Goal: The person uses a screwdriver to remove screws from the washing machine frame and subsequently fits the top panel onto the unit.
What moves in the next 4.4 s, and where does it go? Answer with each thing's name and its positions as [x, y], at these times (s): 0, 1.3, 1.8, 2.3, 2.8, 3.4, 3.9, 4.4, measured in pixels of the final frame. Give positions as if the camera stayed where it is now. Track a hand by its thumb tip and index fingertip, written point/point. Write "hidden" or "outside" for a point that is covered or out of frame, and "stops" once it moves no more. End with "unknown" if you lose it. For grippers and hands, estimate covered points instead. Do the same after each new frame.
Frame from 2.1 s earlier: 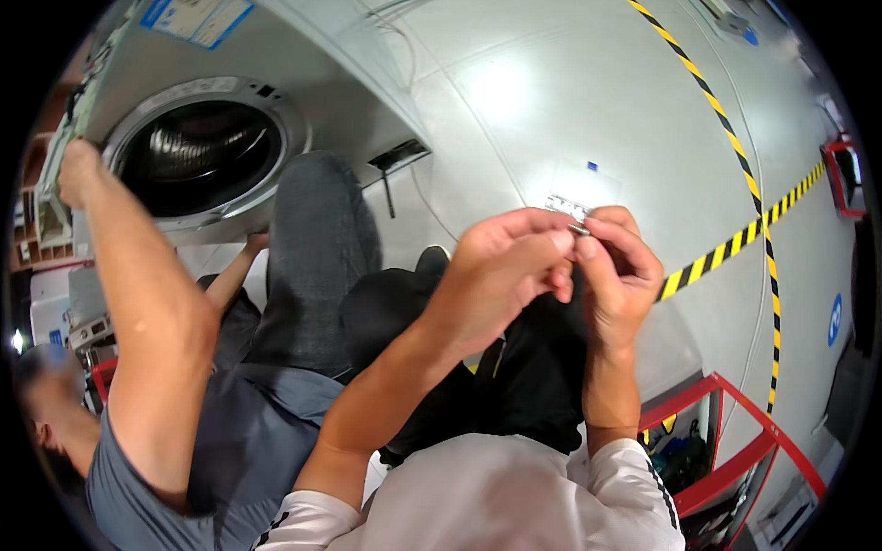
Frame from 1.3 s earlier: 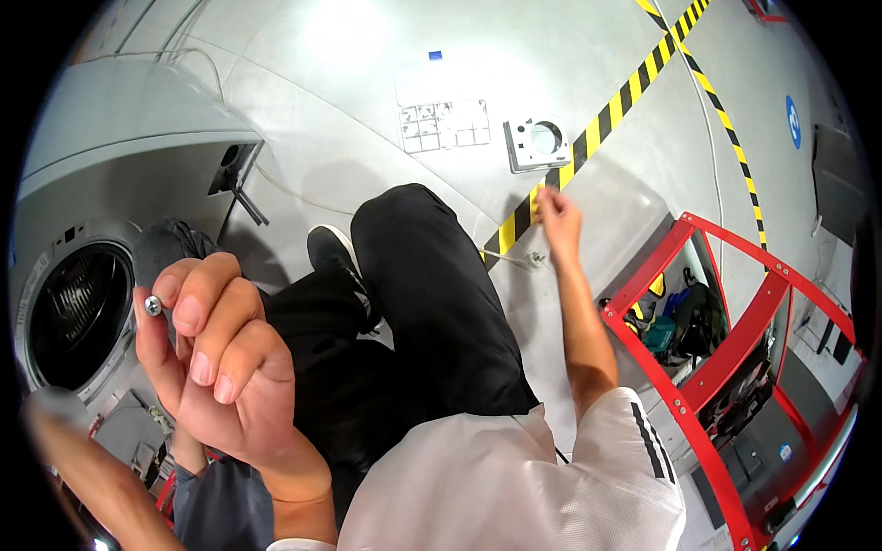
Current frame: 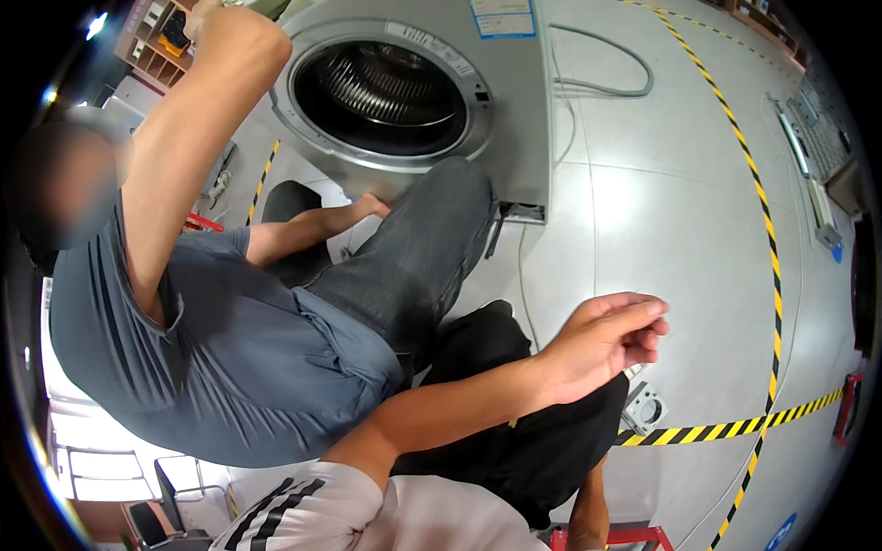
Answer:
yellow and black screwdriver: hidden hidden hidden hidden hidden [679, 422] [660, 419] [655, 416]
small silver screw: hidden hidden hidden hidden hidden [668, 238] [627, 193] [620, 186]
left hand: [652, 307]/[664, 311] [635, 265]/[636, 272] [640, 265]/[640, 275] [635, 274]/[636, 281] [639, 303]/[648, 302] [641, 229]/[655, 236] [601, 166]/[626, 173] [600, 167]/[620, 175]
right hand: [586, 431]/[587, 432] outside unknown

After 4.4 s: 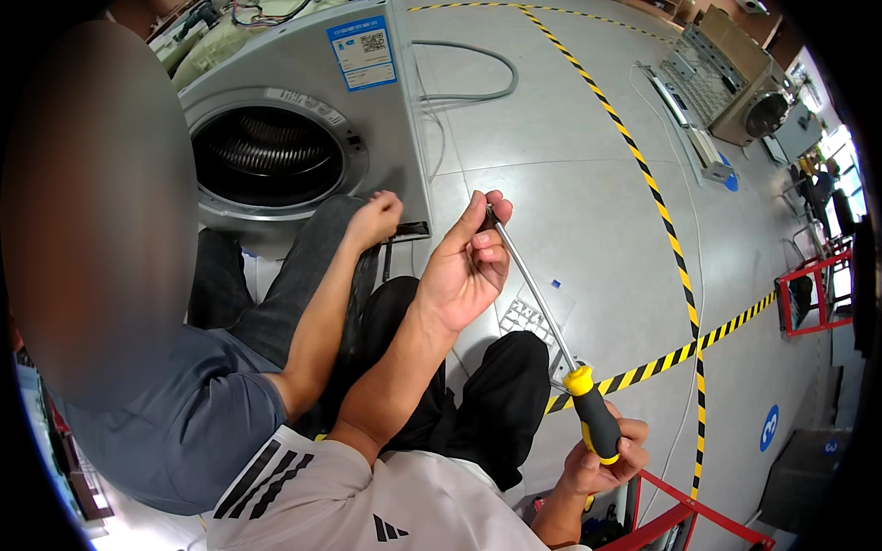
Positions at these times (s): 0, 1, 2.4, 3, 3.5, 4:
yellow and black screwdriver: [577, 379] [545, 350] [472, 255] [475, 236] [481, 249] [482, 214]
small silver screw: [489, 209] [461, 218] hidden hidden hidden hidden
left hand: [470, 198]/[487, 201] [450, 206]/[465, 210] [391, 88]/[411, 88] [389, 71]/[408, 70] [383, 47]/[409, 43] [384, 17]/[406, 12]
right hand: [585, 456]/[622, 439] [547, 415]/[574, 379] [457, 301]/[478, 263] [459, 281]/[483, 239] [453, 282]/[493, 223] [424, 245]/[446, 181]

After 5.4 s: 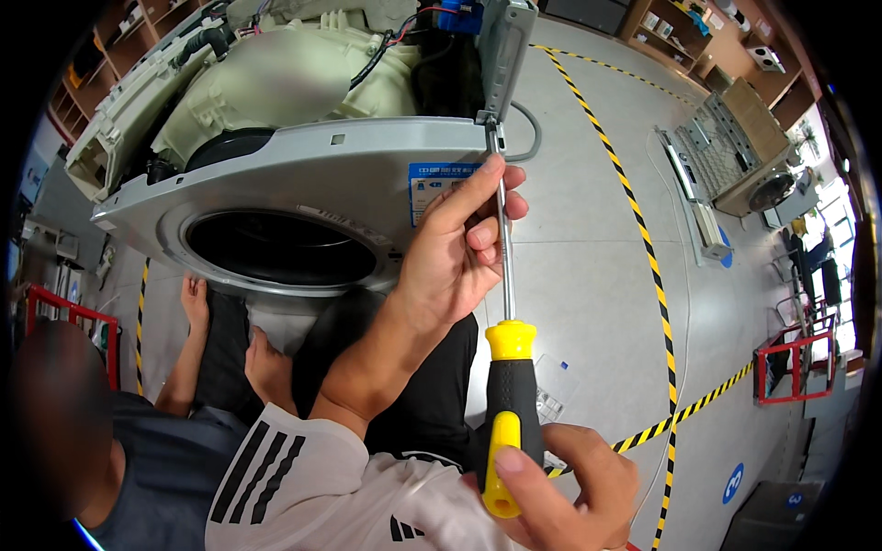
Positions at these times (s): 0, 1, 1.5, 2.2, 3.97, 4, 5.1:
yellow and black screwdriver: [510, 337] [542, 328] [535, 311] [544, 317] [635, 410] [642, 431] [526, 495]
left hand: [478, 165]/[514, 176] [516, 191]/[543, 208] [502, 184]/[531, 209] [502, 184]/[526, 210] [518, 250]/[542, 248] [511, 267]/[536, 253] [449, 374]/[472, 374]
right hand: [481, 479]/[512, 437] [527, 457]/[576, 421] [475, 469]/[579, 453] [566, 474]/[604, 444] [622, 532]/[679, 475] [624, 550]/[681, 488] [538, 542]/[560, 517]

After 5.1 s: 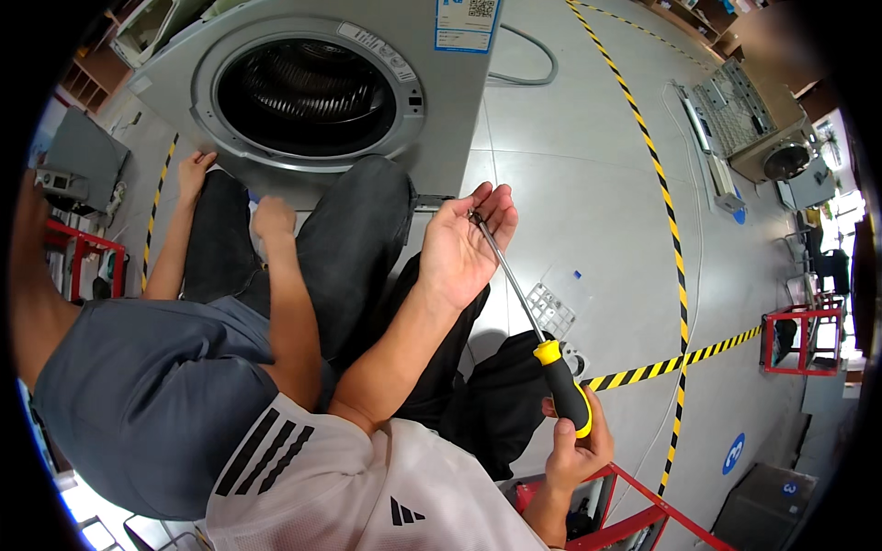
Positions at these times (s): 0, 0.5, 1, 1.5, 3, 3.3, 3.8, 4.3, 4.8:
yellow and black screwdriver: [547, 351] [527, 335] [475, 339] [440, 356] [322, 330] [222, 240] [148, 152] [115, 139] [109, 140]
small silver screw: [473, 215] [439, 207] [371, 242] [329, 278] [198, 250] [156, 159] [136, 78] [109, 87] [106, 87]
left hand: [462, 189]/[486, 187] [427, 185]/[451, 173] [358, 226]/[377, 209] [319, 268]/[339, 244] [184, 254]/[198, 243] [144, 161]/[159, 153] [128, 82]/[144, 74] stops
right hand: [563, 417]/[586, 386] [541, 403]/[571, 372] [510, 389]/[525, 349] [483, 385]/[471, 362] [360, 385]/[360, 345] [256, 305]/[239, 255] [143, 227]/[126, 187] [104, 206]/[96, 167] [101, 210]/[88, 173]

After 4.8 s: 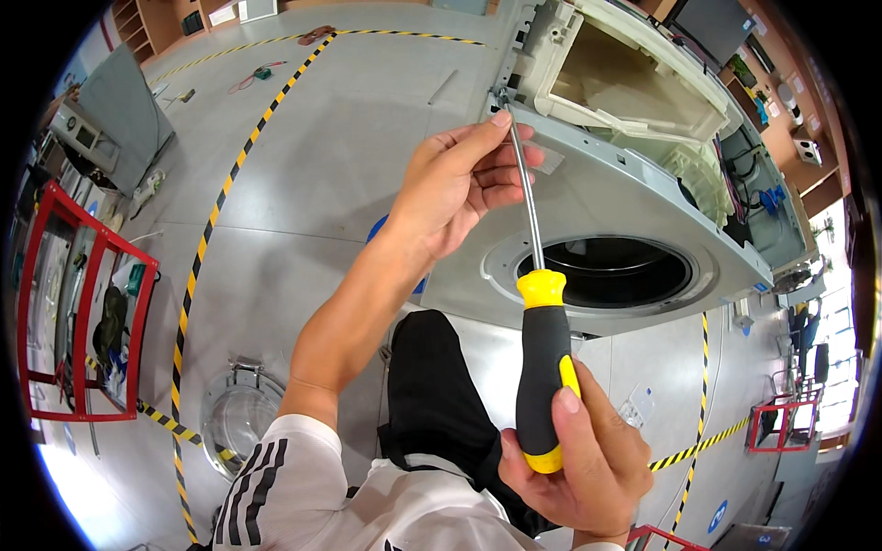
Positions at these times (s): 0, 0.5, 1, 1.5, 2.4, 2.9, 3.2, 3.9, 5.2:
yellow and black screwdriver: [540, 287] [544, 290] [531, 289] [519, 295] [532, 325] [509, 362] [535, 372] [542, 372] [553, 380]
small silver screw: [503, 96] [501, 98] [496, 100] [509, 94] [482, 127] [486, 172] [499, 185] [497, 193] [509, 206]
left hand: [503, 116]/[526, 134] [501, 129]/[529, 135] [500, 136]/[519, 154] [516, 135]/[545, 158] [511, 172]/[513, 201] [524, 185]/[522, 218] [536, 180]/[531, 208] [479, 195]/[437, 118] [547, 218]/[474, 125]
right hand: [513, 435]/[557, 385] [521, 428]/[538, 392] [496, 436]/[566, 362] [477, 445]/[553, 386] [540, 453]/[572, 356] [503, 472]/[525, 406] [514, 441]/[547, 398] [529, 408]/[510, 403] [536, 403]/[531, 404]

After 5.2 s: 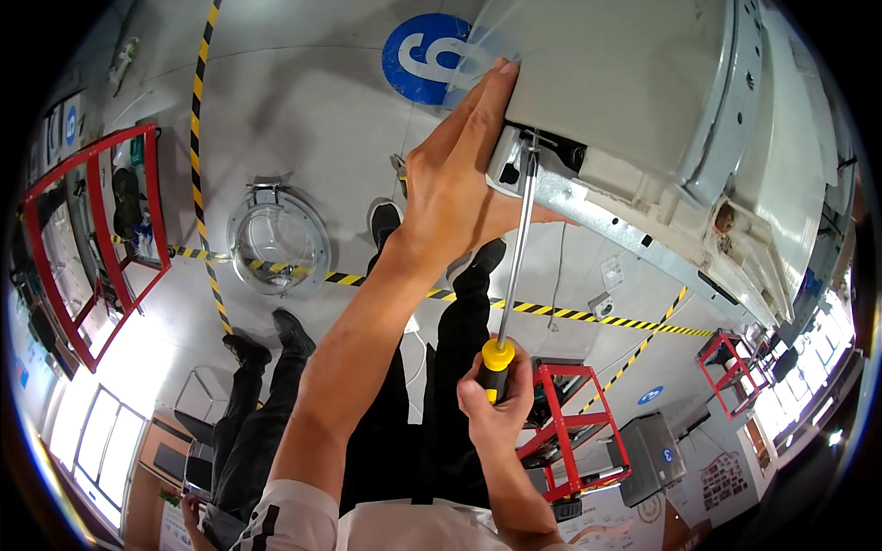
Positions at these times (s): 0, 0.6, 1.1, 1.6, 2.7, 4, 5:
yellow and black screwdriver: [499, 344] [468, 347] [465, 350] [463, 356] [451, 364] [466, 364] [444, 353]
left hand: [557, 212]/[507, 77] [553, 201]/[508, 73] [553, 204]/[509, 73] [561, 201]/[512, 65] [546, 197]/[507, 75] [557, 198]/[512, 66] [553, 203]/[510, 75]
right hand: [474, 371]/[481, 347] [447, 374]/[461, 353] [441, 372]/[447, 352] [449, 385]/[446, 362] [466, 387]/[416, 359] [473, 390]/[435, 370] [455, 374]/[409, 342]

